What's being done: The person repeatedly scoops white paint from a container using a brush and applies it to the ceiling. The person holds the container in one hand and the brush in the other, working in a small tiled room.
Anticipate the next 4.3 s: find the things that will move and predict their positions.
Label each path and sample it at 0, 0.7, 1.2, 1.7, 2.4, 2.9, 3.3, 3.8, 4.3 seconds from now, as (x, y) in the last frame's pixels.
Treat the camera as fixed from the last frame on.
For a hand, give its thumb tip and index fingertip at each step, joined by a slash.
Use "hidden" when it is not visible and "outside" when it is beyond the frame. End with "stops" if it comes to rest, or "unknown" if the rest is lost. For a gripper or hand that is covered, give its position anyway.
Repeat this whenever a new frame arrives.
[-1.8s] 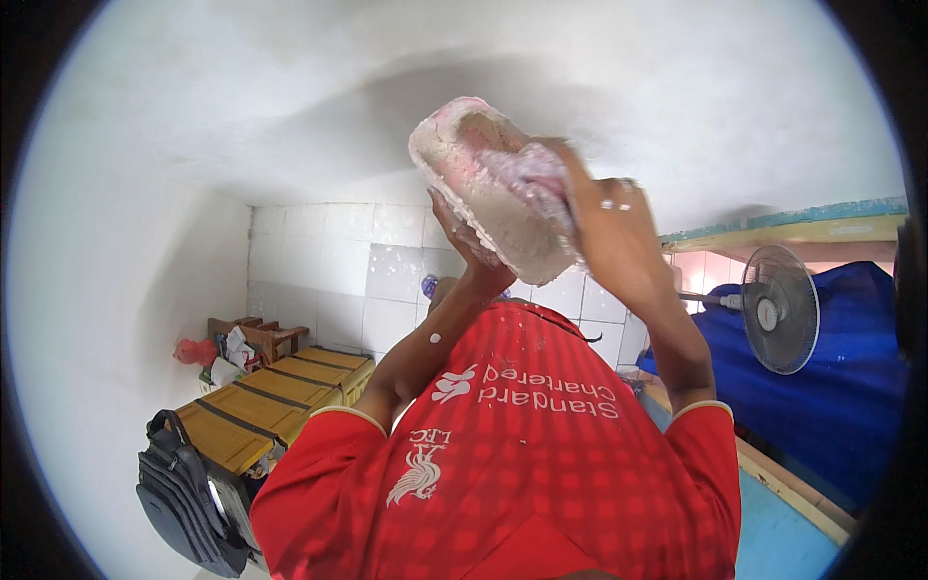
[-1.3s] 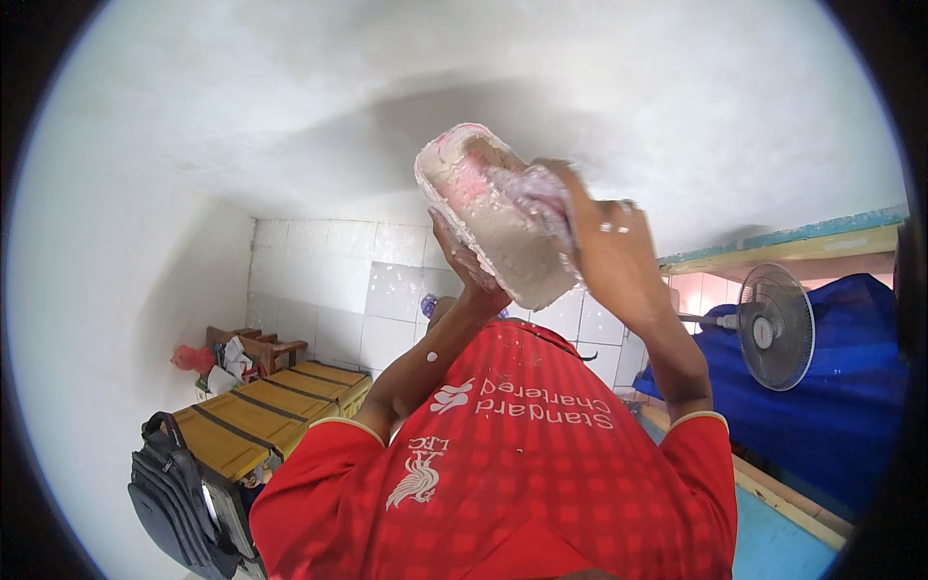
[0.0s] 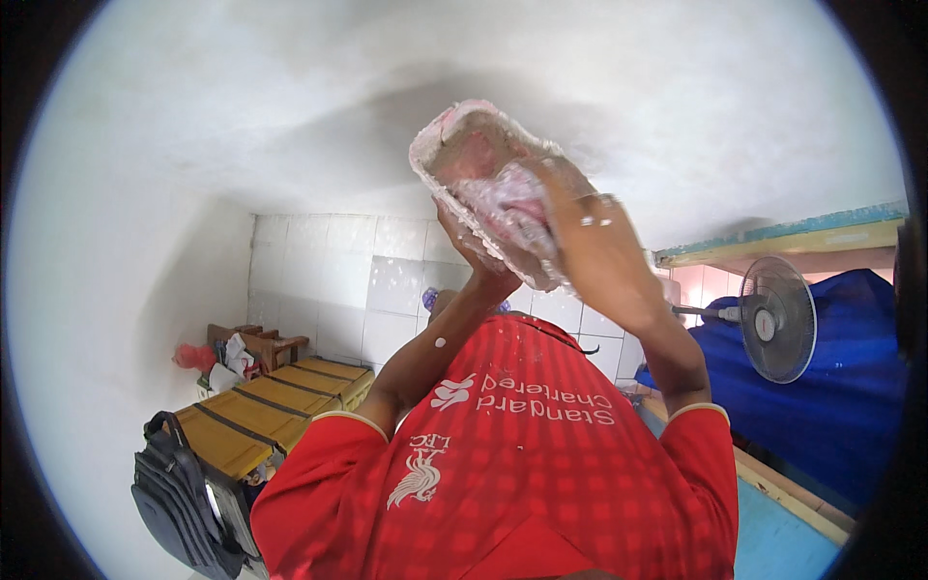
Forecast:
rectangular paint-coated plastic container: (496, 191) (502, 196) (498, 202) (504, 198) (507, 195) (491, 197) (474, 200) (371, 203) (367, 190)
red plastic putty scraper: (508, 206) (506, 208) (539, 188) (504, 208) (508, 210) (552, 171) (510, 184) (423, 184) (407, 177)
left hand: (511, 216)/(447, 175) (507, 219)/(450, 178) (519, 232)/(456, 189) (457, 208)/(469, 171) (501, 214)/(455, 182) (516, 223)/(453, 177) (407, 222)/(445, 173) (329, 229)/(355, 184) (312, 185)/(365, 167)
right hand: (547, 229)/(528, 158) (544, 220)/(536, 148) (549, 223)/(557, 151) (538, 232)/(531, 162) (543, 233)/(529, 163) (575, 168)/(587, 130) (533, 199)/(541, 161) (444, 179)/(448, 169) (410, 194)/(433, 177)

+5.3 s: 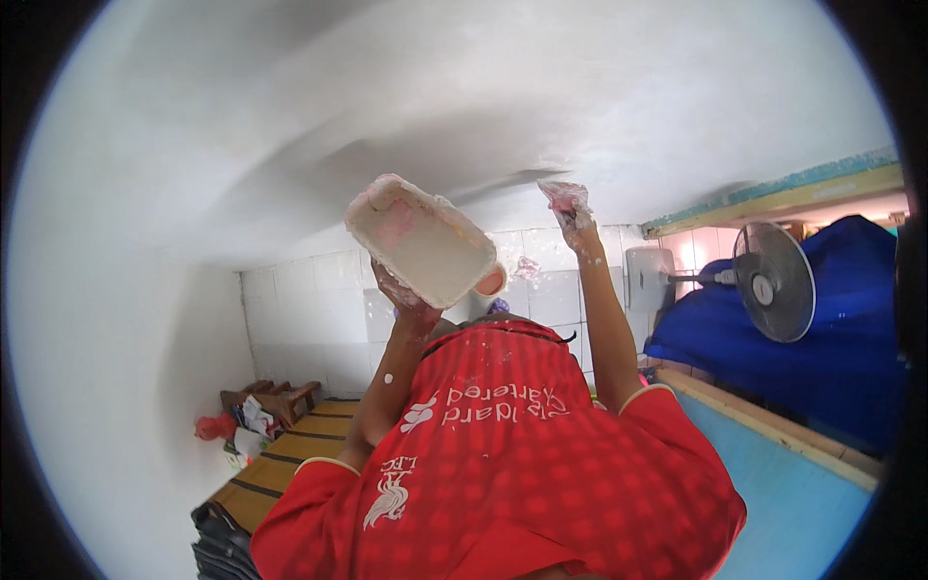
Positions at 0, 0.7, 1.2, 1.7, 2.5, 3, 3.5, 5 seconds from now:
rectangular paint-coated plastic container: (420, 241) (455, 239) (435, 256) (431, 249) (408, 264) (417, 266) (419, 275) (447, 268)
red plastic putty scraper: (566, 197) (565, 185) (595, 202) (516, 187) (561, 187) (418, 314) (438, 283) (446, 238)
left hand: (411, 262)/(394, 231) (473, 261)/(425, 234) (445, 271)/(412, 247) (437, 268)/(411, 238) (390, 294)/(384, 260) (465, 276)/(411, 260) (483, 287)/(424, 260) (406, 276)/(446, 228)
right hand: (563, 200)/(559, 195) (562, 179)/(553, 180) (596, 198)/(594, 194) (518, 194)/(517, 183) (586, 214)/(591, 176) (433, 313)/(407, 277) (450, 277)/(434, 235) (468, 252)/(434, 209)

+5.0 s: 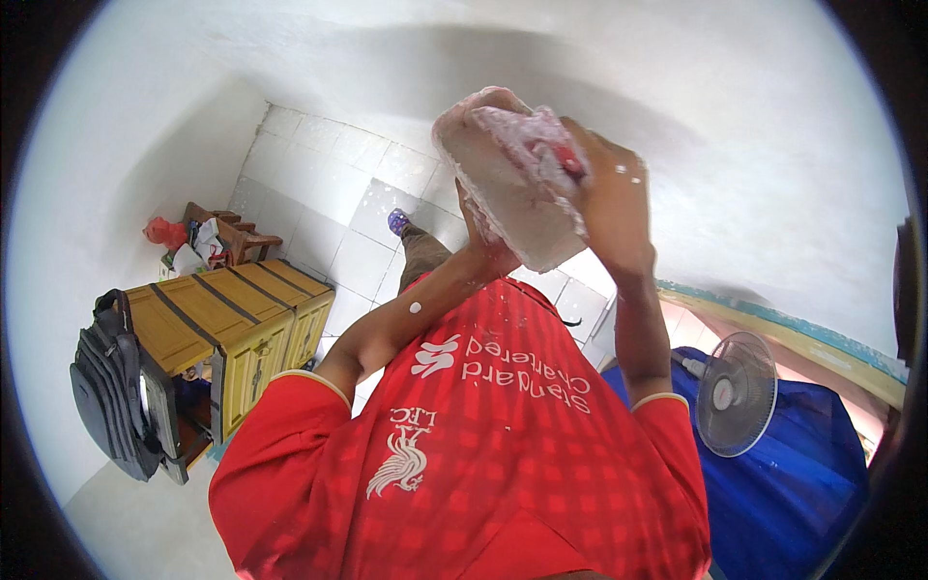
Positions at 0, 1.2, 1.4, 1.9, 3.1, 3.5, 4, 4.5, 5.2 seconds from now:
rectangular paint-coated plastic container: (510, 181) (521, 188) (520, 186) (518, 181) (517, 176) (525, 179) (517, 163) (504, 163) (482, 178)
red plastic putty scraper: (539, 149) (548, 186) (572, 182) (564, 187) (575, 176) (542, 185) (530, 168) (500, 155) (485, 172)
left hand: (469, 164)/(532, 148) (468, 169)/(523, 153) (481, 179)/(521, 154) (506, 188)/(523, 161) (475, 173)/(525, 150) (476, 170)/(523, 153) (537, 204)/(526, 169) (459, 154)/(506, 147) (447, 162)/(494, 159)
right hand: (549, 175)/(548, 119) (561, 196)/(560, 156) (559, 195)/(558, 155) (563, 202)/(568, 158) (574, 199)/(582, 164) (552, 203)/(563, 155) (528, 192)/(543, 145) (492, 170)/(511, 135) (492, 190)/(515, 153)

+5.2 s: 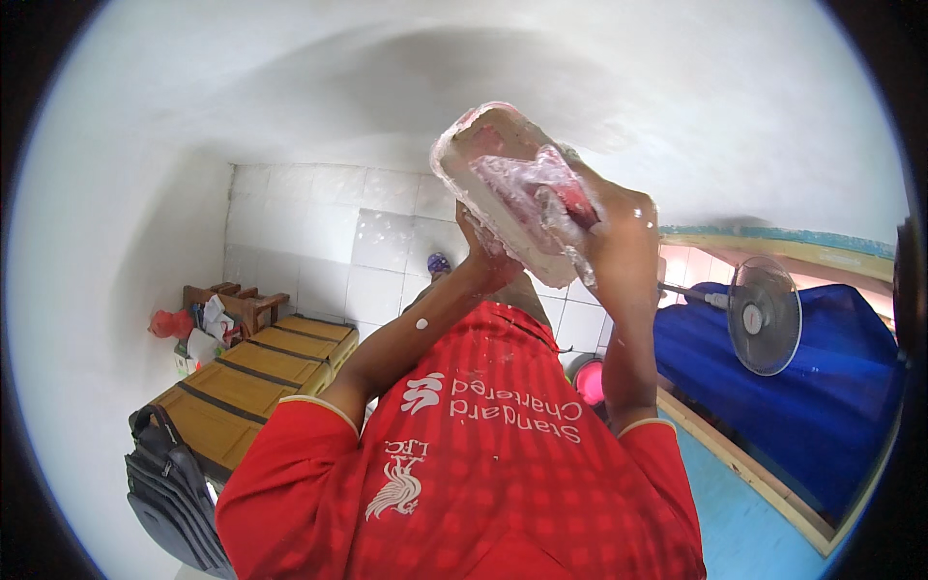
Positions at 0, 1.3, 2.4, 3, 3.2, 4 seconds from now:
rectangular paint-coated plastic container: (516, 193) (624, 182) (559, 187) (537, 188) (526, 185) (564, 176)
red plastic putty scraper: (534, 191) (678, 180) (606, 167) (626, 144) (640, 176) (716, 179)
left hand: (480, 186)/(520, 171) (612, 196)/(612, 158) (578, 198)/(554, 162) (541, 195)/(534, 162) (495, 184)/(523, 161) (543, 177)/(550, 149)
right hand: (545, 209)/(557, 167) (697, 174)/(687, 161) (612, 174)/(607, 168) (636, 153)/(631, 146) (634, 172)/(631, 171) (724, 190)/(721, 177)

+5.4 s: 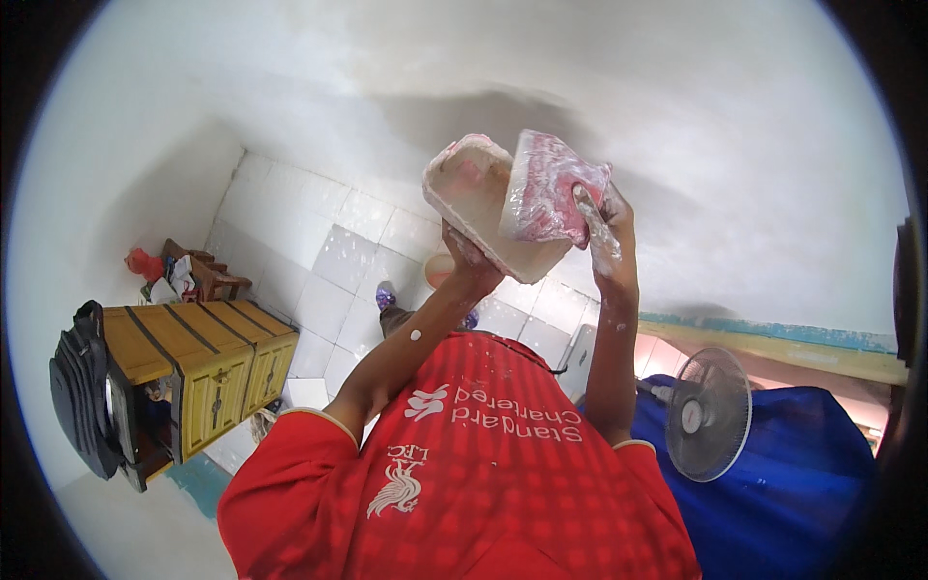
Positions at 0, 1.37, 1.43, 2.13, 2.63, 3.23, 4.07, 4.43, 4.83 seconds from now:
rectangular paint-coated plastic container: (496, 207) (383, 209) (387, 206) (341, 181) (351, 184) (358, 168) (363, 157) (356, 162) (364, 169)
red plastic putty scraper: (554, 188) (553, 197) (571, 214) (465, 189) (355, 182) (327, 155) (345, 151) (403, 144) (428, 164)
left hand: (492, 218)/(481, 183) (414, 216)/(398, 181) (430, 230)/(399, 182) (368, 223)/(381, 177) (373, 218)/(356, 172) (354, 180)/(379, 155) (333, 166)/(380, 139) (334, 166)/(374, 136) (334, 168)/(377, 145)
right hand: (577, 192)/(565, 182) (568, 209)/(565, 202) (573, 230)/(567, 222) (458, 206)/(461, 197) (379, 202)/(381, 169) (340, 168)/(344, 133) (348, 154)/(365, 125) (403, 151)/(419, 146) (435, 184)/(449, 169)

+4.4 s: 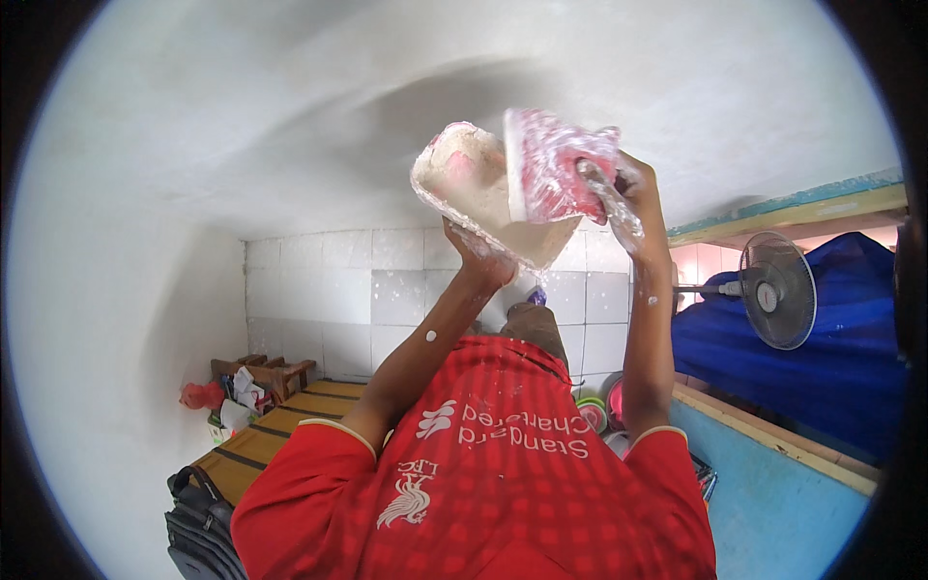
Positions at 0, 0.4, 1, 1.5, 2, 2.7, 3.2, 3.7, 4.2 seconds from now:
rectangular paint-coated plastic container: (493, 196) (499, 200) (480, 214) (513, 220) (526, 216) (507, 226) (497, 219) stops
red plastic putty scraper: (558, 165) (587, 178) (626, 206) (613, 200) (591, 151) (599, 154) (570, 186) (597, 134) (581, 148)
left hand: (484, 207)/(488, 164) (475, 208)/(493, 173) (509, 235)/(483, 194) (562, 247)/(529, 199) (573, 240)/(540, 200) (484, 224)/(508, 197) (503, 221)/(497, 193) unknown
right hand: (572, 173)/(567, 164) (609, 194)/(602, 177) (631, 235)/(634, 220) (617, 208)/(614, 203) (603, 147)/(596, 144) (583, 163)/(590, 164) (573, 192)/(568, 185) (602, 135)/(597, 131) (565, 155)/(569, 158)

